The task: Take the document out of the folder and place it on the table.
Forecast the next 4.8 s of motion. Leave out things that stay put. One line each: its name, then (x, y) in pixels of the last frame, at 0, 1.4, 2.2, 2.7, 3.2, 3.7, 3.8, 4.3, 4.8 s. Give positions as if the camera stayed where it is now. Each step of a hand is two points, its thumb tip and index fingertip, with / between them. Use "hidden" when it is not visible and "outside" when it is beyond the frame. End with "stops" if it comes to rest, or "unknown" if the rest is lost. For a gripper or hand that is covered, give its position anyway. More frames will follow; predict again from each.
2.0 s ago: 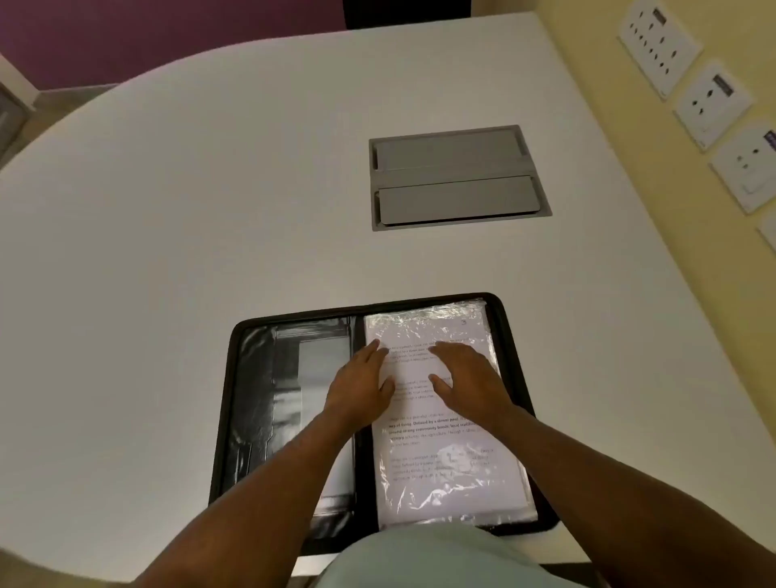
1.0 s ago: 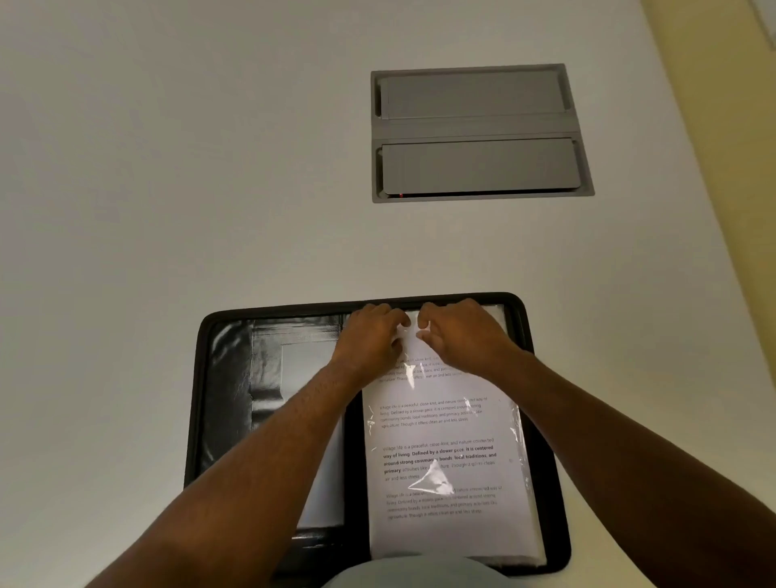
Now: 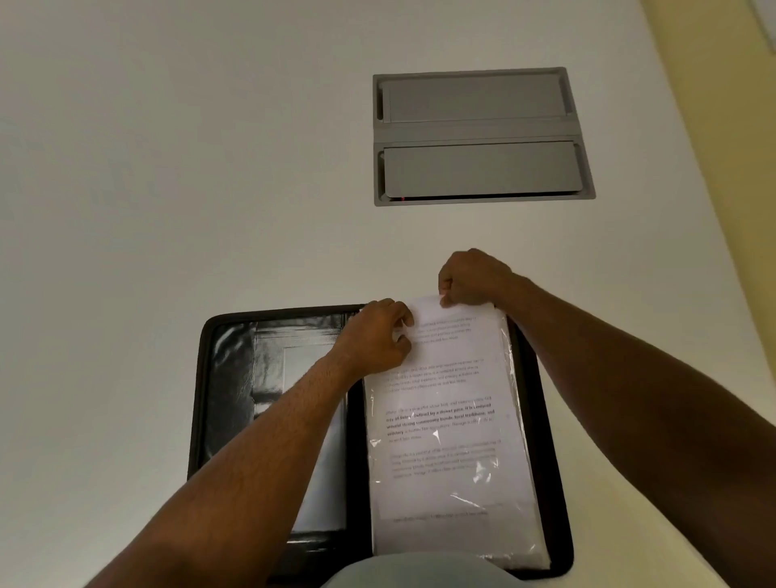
printed paper sheet: (443, 406) (674, 258) (635, 364) (635, 348) stops
clear plastic sleeve: (449, 436) (454, 437) (454, 437) (455, 437) (449, 455) (301, 481) (290, 484) (280, 443) (280, 443)
left hand: (406, 341)/(410, 325) (408, 353)/(412, 323) (403, 357)/(407, 326) (417, 353)/(420, 336) (401, 347)/(393, 304) (289, 371)/(289, 347) (276, 386)/(279, 371) (287, 374)/(277, 351) (400, 353)/(402, 330)
right hand: (443, 303)/(445, 295) outside (671, 283)/(675, 279) (532, 301)/(527, 295) (457, 384)/(463, 396) (277, 394)/(263, 402) (265, 405)/(249, 404) (418, 366)/(410, 355) (460, 356)/(454, 324)

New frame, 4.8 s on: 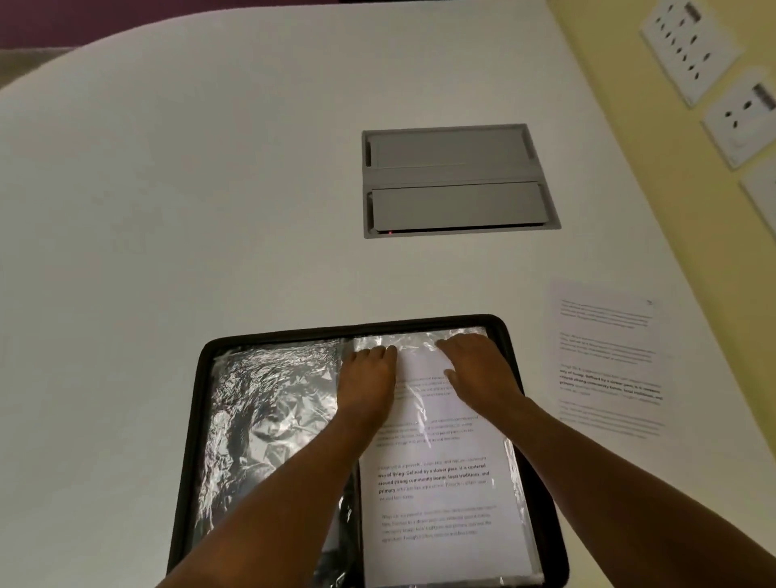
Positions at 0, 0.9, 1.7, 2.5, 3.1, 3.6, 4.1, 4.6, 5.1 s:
printed paper sheet: (444, 458) (445, 459) (434, 235) (602, 377) (590, 385) (600, 378) stops
clear plastic sleeve: (444, 458) (444, 458) (438, 460) (436, 447) (436, 447) (440, 456) (397, 454) (282, 466) (268, 451)
left hand: (390, 368)/(391, 347) (385, 356)/(391, 355) (398, 362)/(407, 353) (398, 375)/(406, 365) (403, 370)/(405, 362) (410, 350)/(411, 348) (391, 354)/(332, 317) (242, 413)/(242, 417) (350, 381)/(341, 351)
right hand: (446, 370)/(439, 340) (434, 358)/(432, 344) (477, 147)/(475, 139) (651, 280)/(647, 275) (643, 286)/(636, 284) (472, 397)/(484, 377) (361, 439)/(360, 442) (321, 456)/(325, 427) (452, 390)/(468, 346)

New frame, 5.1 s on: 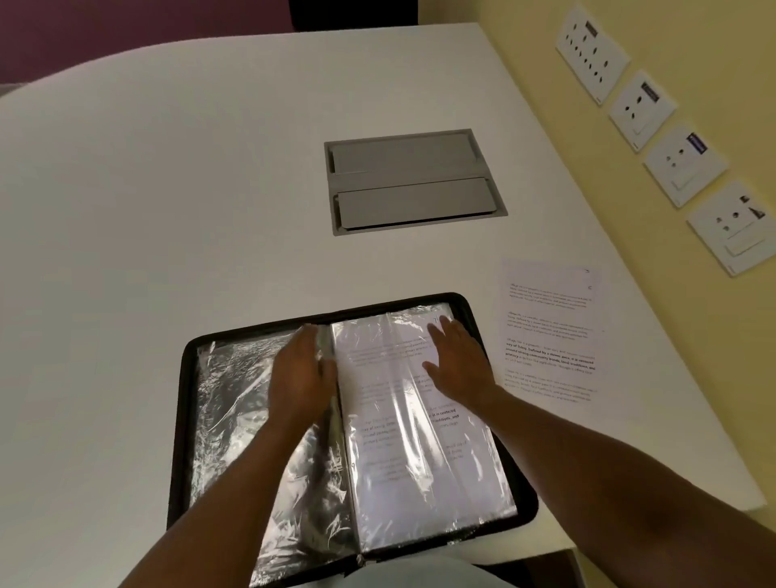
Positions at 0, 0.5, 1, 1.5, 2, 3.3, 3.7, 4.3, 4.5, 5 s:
clear plastic sleeve: (412, 427) (412, 427) (412, 427) (412, 427) (408, 414) (313, 432) (271, 454) (258, 420) stops
left hand: (329, 355)/(319, 329) (364, 355)/(357, 324) (350, 340)/(355, 321) (352, 329)/(358, 327) (373, 339)/(379, 335) (262, 332)/(262, 311) (212, 345)/(203, 321) (332, 371)/(336, 355) (338, 353)/(337, 322) (361, 343)/(365, 342)
right hand: (424, 359)/(434, 319) (429, 343)/(444, 304) (439, 322)/(447, 298) (445, 318)/(443, 304) (392, 297)/(381, 303) (324, 390)/(314, 401) (392, 367)/(392, 348) (429, 347)/(425, 326) (420, 347)/(410, 328) (396, 317)/(412, 329)

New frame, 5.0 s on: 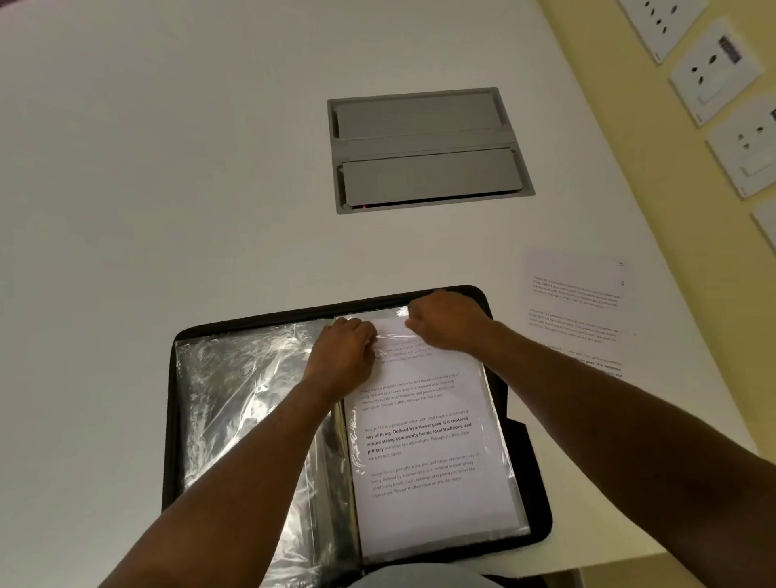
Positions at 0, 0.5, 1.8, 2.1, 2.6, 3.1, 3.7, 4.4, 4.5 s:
printed paper sheet: (430, 428) (428, 428) (475, 116) (593, 182) (599, 364) (588, 357) stops
clear plastic sleeve: (430, 428) (428, 431) (427, 430) (427, 430) (427, 430) (432, 427) (415, 422) (268, 467) (267, 467)
left hand: (367, 344)/(371, 341) (372, 334)/(379, 329) (381, 339)/(388, 316) (380, 335)/(387, 320) (385, 330)/(391, 321) (388, 328)/(389, 327) (365, 318)/(333, 295) (217, 449)/(221, 434) (207, 446)/(210, 438)
right hand: (406, 316)/(424, 330) (430, 319)/(423, 308) (564, 32)/(578, 33) (700, 102)/(680, 105) (634, 275)/(631, 273) (498, 316)/(505, 310) (393, 357)/(396, 365) (288, 416)/(295, 390) (315, 444)/(314, 395)

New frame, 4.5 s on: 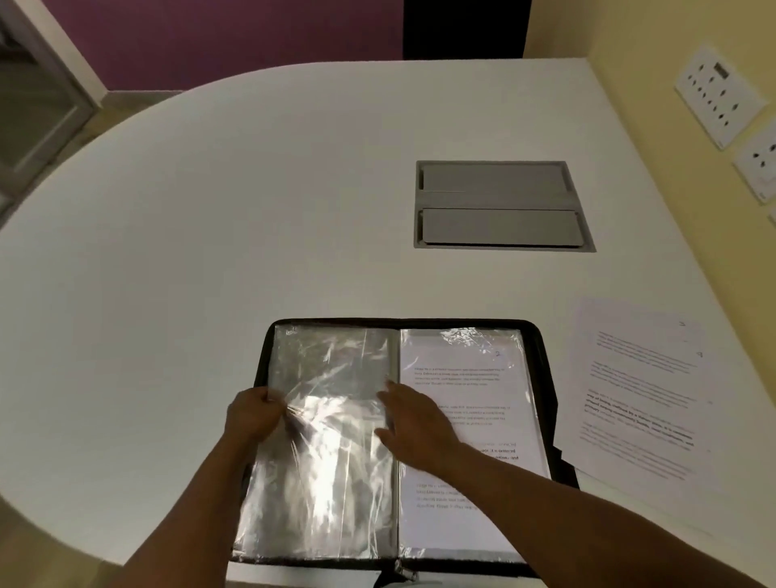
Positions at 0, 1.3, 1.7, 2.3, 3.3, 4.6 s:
printed paper sheet: (470, 434) (470, 434) (470, 434) (470, 434) (463, 305) (616, 406)
clear plastic sleeve: (327, 443) (332, 393) stops
left hand: (286, 410)/(288, 405) (434, 367)/(434, 334) (432, 357)/(442, 335) (432, 344)/(431, 347) (439, 336)/(446, 331) (451, 354)/(454, 330)
right hand: (374, 427)/(378, 387) (485, 373)/(498, 335) (487, 380)/(474, 353) (459, 350)/(475, 355) (492, 228)/(493, 225) (678, 337)/(675, 337)

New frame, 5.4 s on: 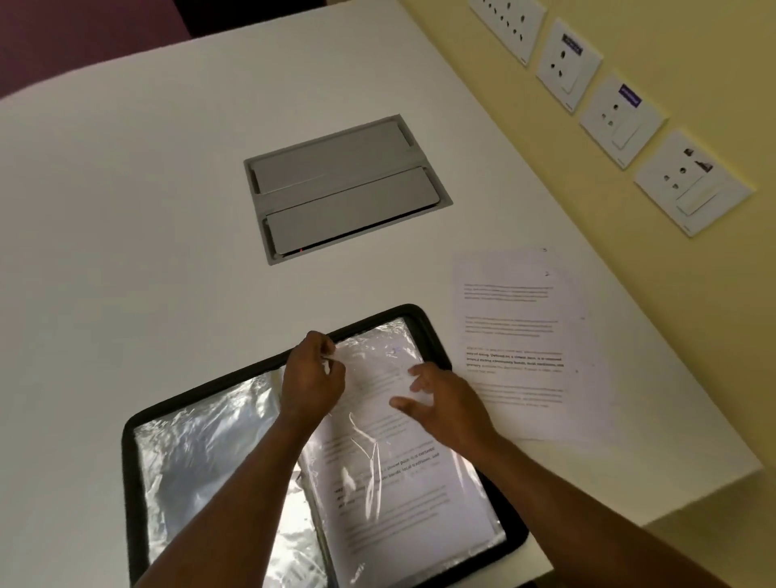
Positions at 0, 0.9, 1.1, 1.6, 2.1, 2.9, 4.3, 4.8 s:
clear plastic sleeve: (394, 455) (207, 561) (224, 547) (219, 515) stops
left hand: (334, 363)/(334, 351) (142, 462)/(173, 462) (164, 484)/(169, 493) (198, 451)/(177, 435) (322, 391)/(313, 356) (315, 367)/(316, 363) (317, 368)/(313, 368) (322, 387)/(320, 358)
right hand: (392, 402)/(406, 376) (170, 542)/(176, 542) (174, 575)/(188, 544) (363, 423)/(368, 376) (374, 377)/(378, 333) (339, 364)/(363, 364) (369, 365)/(364, 356) (370, 370)/(366, 357)

